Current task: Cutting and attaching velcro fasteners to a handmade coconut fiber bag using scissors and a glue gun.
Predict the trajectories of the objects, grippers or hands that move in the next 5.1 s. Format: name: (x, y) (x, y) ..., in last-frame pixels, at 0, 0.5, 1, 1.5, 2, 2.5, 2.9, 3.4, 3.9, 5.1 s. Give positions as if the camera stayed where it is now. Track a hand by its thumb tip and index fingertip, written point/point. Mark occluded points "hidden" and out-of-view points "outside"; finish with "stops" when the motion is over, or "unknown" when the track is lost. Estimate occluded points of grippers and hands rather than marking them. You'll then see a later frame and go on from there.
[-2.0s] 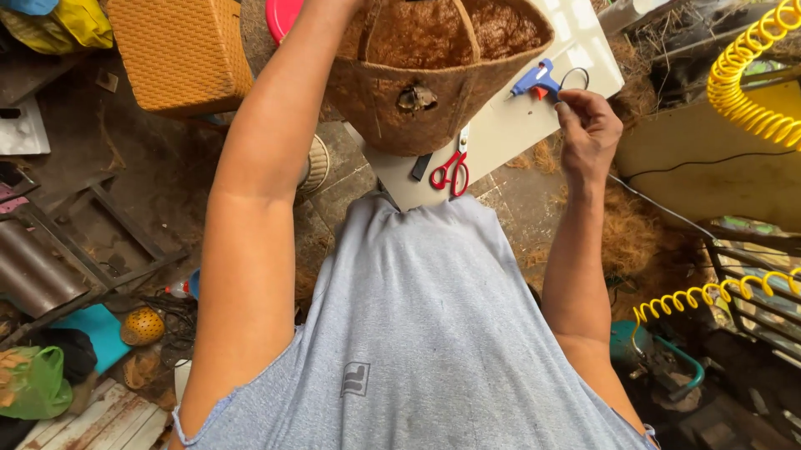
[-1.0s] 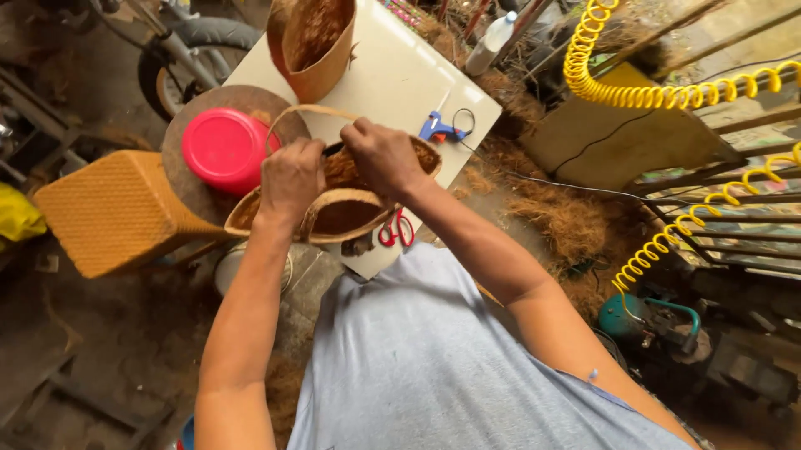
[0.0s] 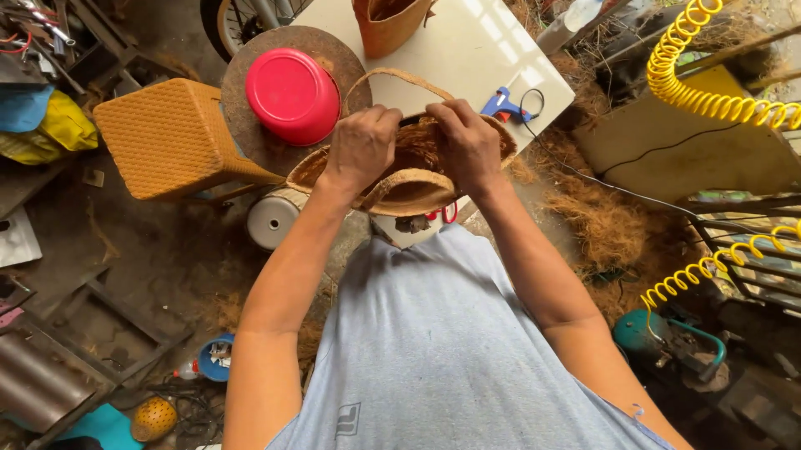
wide coconut fiber bag with handles: (403, 165) (403, 167) (402, 166) (401, 167) (399, 167) (401, 160) (405, 170) (390, 176) (393, 176) (405, 171)
small black velcro piece: (414, 119) (408, 120) (405, 121) (404, 124) (404, 126) (402, 114) (411, 123) hidden hidden (419, 137)
left hand: (387, 131)/(392, 131) (387, 127)/(394, 127) (390, 127)/(393, 123) (386, 117)/(387, 133) (389, 115)/(388, 132) (381, 116)/(392, 110) (380, 149)/(393, 107) (414, 186)/(398, 151) (403, 175)/(401, 147) (410, 134)/(400, 138)
right hand: (428, 123)/(426, 111) (417, 111)/(416, 118) (416, 118)/(418, 124) (414, 118)/(417, 126) (411, 120)/(417, 127) (407, 106)/(412, 107) (418, 118)/(423, 119) (418, 171)/(416, 171) (426, 178)/(417, 182) (441, 144)/(423, 136)

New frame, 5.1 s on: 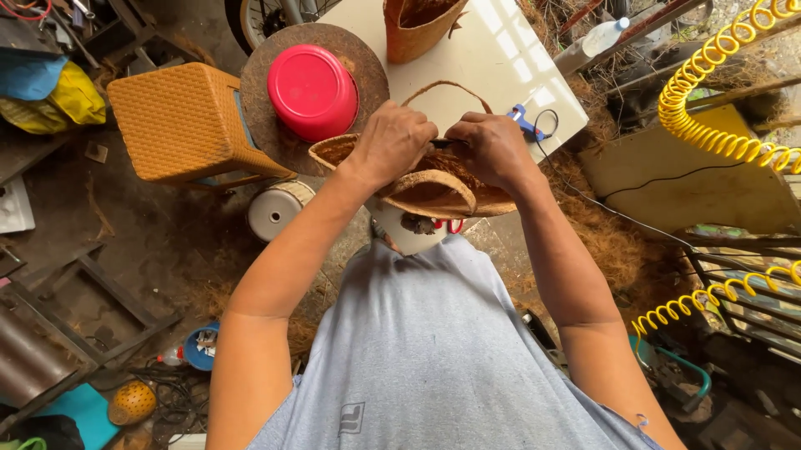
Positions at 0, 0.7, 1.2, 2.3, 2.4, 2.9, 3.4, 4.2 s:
wide coconut fiber bag with handles: (423, 175) (416, 179) (427, 182) (428, 192) stops
left hand: (432, 138)/(422, 142) (431, 142)/(423, 141) (433, 143)/(424, 146) (432, 161)/(427, 155) (432, 160)/(426, 155) (430, 157)/(425, 154) stops
right hand: (462, 152)/(445, 142) (471, 147)/(465, 137) (458, 145)/(455, 139) (450, 157)/(450, 168) (448, 157)/(448, 166) (447, 155)/(444, 165) (448, 155)/(447, 155) (444, 159)/(443, 158)

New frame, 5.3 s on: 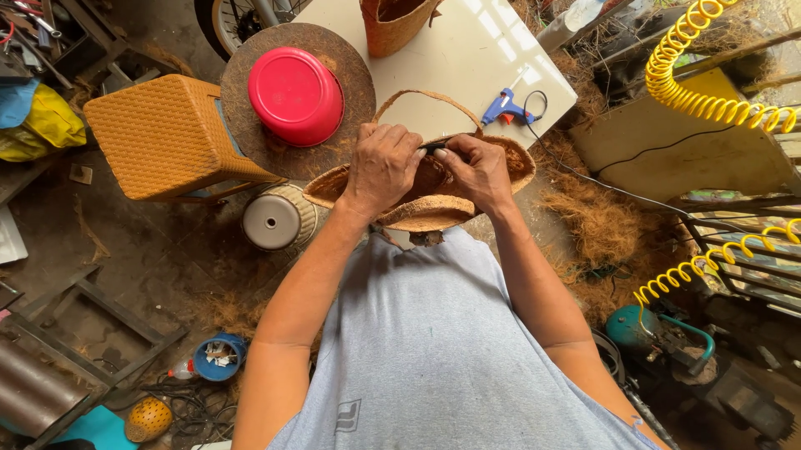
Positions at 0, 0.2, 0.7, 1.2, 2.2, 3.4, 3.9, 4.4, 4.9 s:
wide coconut fiber bag with handles: (421, 188) (420, 186) (432, 167) stops
small black velcro piece: (433, 146) (440, 150) (569, 126) (582, 152) (588, 156) (608, 148) (600, 149) (622, 143) (624, 139)
blue hot glue gun: (504, 106) (504, 106) (504, 106) (504, 106) (504, 106) (506, 106) (567, 55) outside outside
left hand: (425, 150)/(417, 147) (426, 150)/(419, 142) (414, 142)/(418, 124) (567, 152)/(568, 153) (572, 157)/(577, 166) (593, 149)/(594, 163) (585, 150)/(587, 163) (610, 141)/(606, 152) (614, 137)/(610, 147)
right hand: (439, 151)/(440, 157) (455, 154)/(456, 156) (573, 134)/(580, 134) (598, 149)/(593, 157) (531, 116)/(544, 111) (525, 116)/(521, 101) (560, 83)/(567, 68) outside outside

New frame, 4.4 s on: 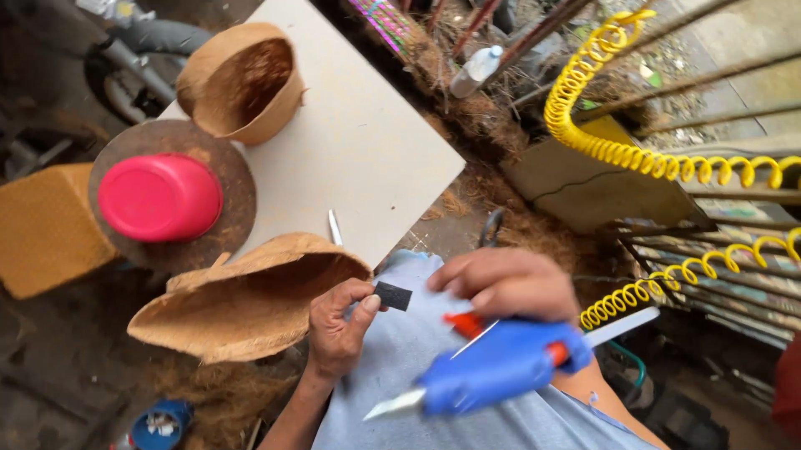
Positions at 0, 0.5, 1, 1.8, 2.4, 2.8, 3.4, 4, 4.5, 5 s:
small black velcro piece: (392, 296) (397, 290) (393, 290) (404, 288) (406, 285) (407, 283) (406, 281) (401, 277) (401, 272) (400, 270)
blue hot glue gun: (501, 363) (562, 396) (540, 221) (581, 167) (590, 166) (588, 162) (581, 156) (545, 150) stops
left hand: (374, 300)/(380, 304) (380, 293)/(387, 296) (377, 287)/(384, 298) (387, 286)/(393, 297) (391, 282)/(397, 295) (391, 281)/(396, 293) (389, 278)/(396, 290) (385, 274)/(392, 285) (384, 272)/(390, 282) (383, 270)/(391, 279)
right hand: (474, 325)/(480, 306) (522, 382)/(493, 354) (522, 245)/(538, 189) (557, 186)/(566, 170) (565, 182)/(563, 178) (563, 179)/(565, 168) (559, 172)/(559, 161) (534, 164)/(539, 161) stops

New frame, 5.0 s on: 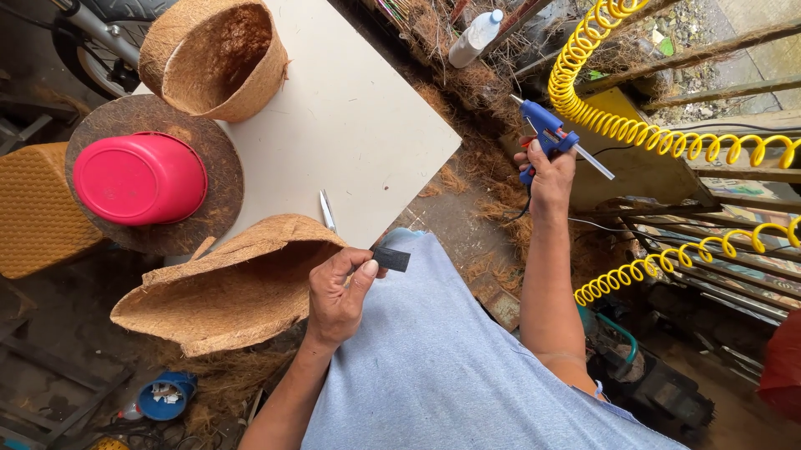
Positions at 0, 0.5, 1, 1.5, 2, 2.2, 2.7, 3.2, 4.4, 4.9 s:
small black velcro piece: (390, 259) (392, 252) (380, 233) (375, 214) (368, 210) (367, 211) (366, 212) (358, 213) (423, 244) (439, 219)
blue hot glue gun: (546, 129) (548, 132) (541, 137) (500, 185) (448, 218) (437, 219) (432, 220) (468, 198) (472, 142) (494, 71)
left hand: (372, 259)/(381, 267) (373, 254)/(381, 262) (364, 241)/(371, 246) (359, 225)/(367, 229) (352, 223)/(360, 227) (349, 224)/(358, 228) (351, 224)/(359, 230) (341, 223)/(348, 225) (403, 244)/(407, 249) (423, 222)/(427, 226)
right hand: (534, 141)/(545, 138) (537, 145)/(545, 140) (530, 151)/(537, 144) (488, 207)/(497, 180) (444, 242)/(453, 211) (434, 241)/(444, 214) (428, 240)/(438, 213) (457, 229)/(464, 192) (461, 172)/(485, 132) (485, 107)/(488, 71)

